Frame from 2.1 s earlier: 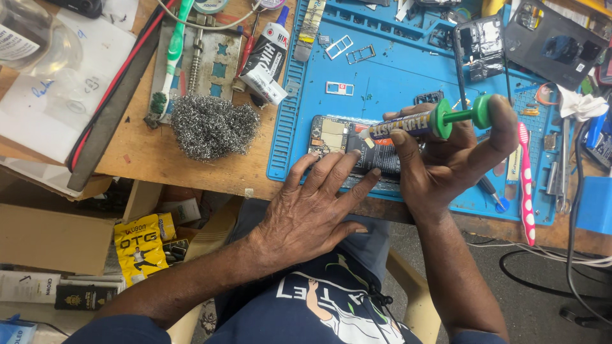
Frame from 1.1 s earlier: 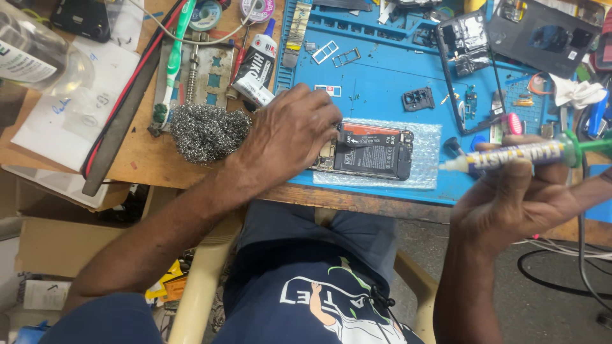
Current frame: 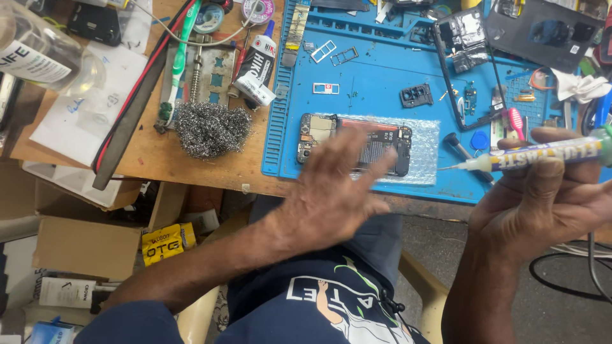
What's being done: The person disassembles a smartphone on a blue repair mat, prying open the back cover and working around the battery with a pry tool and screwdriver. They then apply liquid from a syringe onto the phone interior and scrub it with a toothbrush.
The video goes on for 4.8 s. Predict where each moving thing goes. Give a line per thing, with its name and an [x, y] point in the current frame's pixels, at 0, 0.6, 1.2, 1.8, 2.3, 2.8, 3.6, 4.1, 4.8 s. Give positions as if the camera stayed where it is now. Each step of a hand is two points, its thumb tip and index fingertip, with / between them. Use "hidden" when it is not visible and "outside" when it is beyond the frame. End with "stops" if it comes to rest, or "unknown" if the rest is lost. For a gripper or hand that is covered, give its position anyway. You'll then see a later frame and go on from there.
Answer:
flux paste syringe with green plunger: [550, 155] [495, 106] [398, 113] [543, 154] [563, 148] [561, 155] [440, 86] [400, 100] [394, 100]
left hand: [386, 207]/[389, 147] [375, 237]/[382, 179] [370, 249]/[382, 196] [335, 168]/[347, 127] [322, 174]/[319, 111] [329, 178]/[327, 124] [359, 217]/[377, 163] [363, 227]/[380, 170] [364, 227]/[380, 170]
right hand: [536, 161]/outside [467, 122]/[587, 106] [381, 130]/[455, 95] [526, 173]/[541, 173] [552, 165]/[579, 161] [552, 174]/[597, 147] [438, 102]/[545, 64] [385, 114]/[453, 82] [382, 113]/[446, 80]

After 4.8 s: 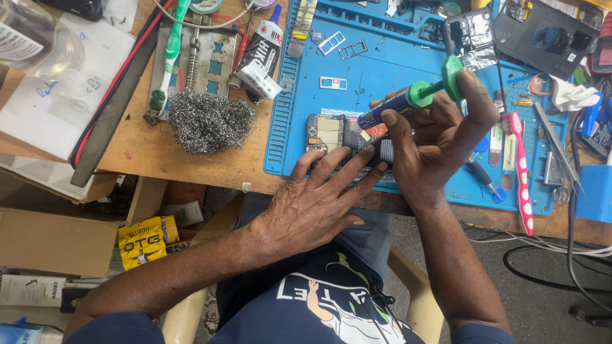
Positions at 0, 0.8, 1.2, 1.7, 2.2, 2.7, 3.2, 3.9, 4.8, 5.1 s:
opened smartphone with exposed battery: [361, 143] [361, 143] [361, 143] [352, 145] [357, 134] [338, 137] [338, 140] [342, 144] [344, 143] [353, 143]
flux paste syringe with green plunger: [406, 100] [415, 99] [539, 92] [536, 166] [546, 176] stops
left hand: [359, 225]/[379, 169] [358, 218]/[360, 164] [359, 222]/[372, 171] [312, 146]/[339, 93] [335, 140]/[356, 90] [342, 135]/[351, 113] [330, 148]/[334, 135] [333, 150]/[339, 138] [310, 187]/[320, 153] [329, 206]/[354, 168]
right hand: [387, 111]/[459, 83] [393, 111]/[467, 87] [512, 97]/outside [518, 178]/[576, 141] [382, 201]/[412, 158] [359, 210]/[392, 164] [388, 190]/[414, 158] [379, 188]/[395, 164] [379, 189]/[392, 168] [410, 189]/[434, 167]

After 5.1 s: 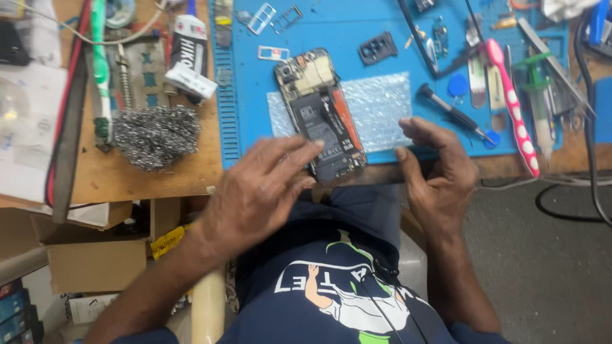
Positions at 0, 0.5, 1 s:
opened smartphone with exposed battery: [319, 117] [318, 124] [312, 131]
left hand: [310, 187]/[323, 143] [326, 180]/[344, 102] [330, 177]/[324, 98]

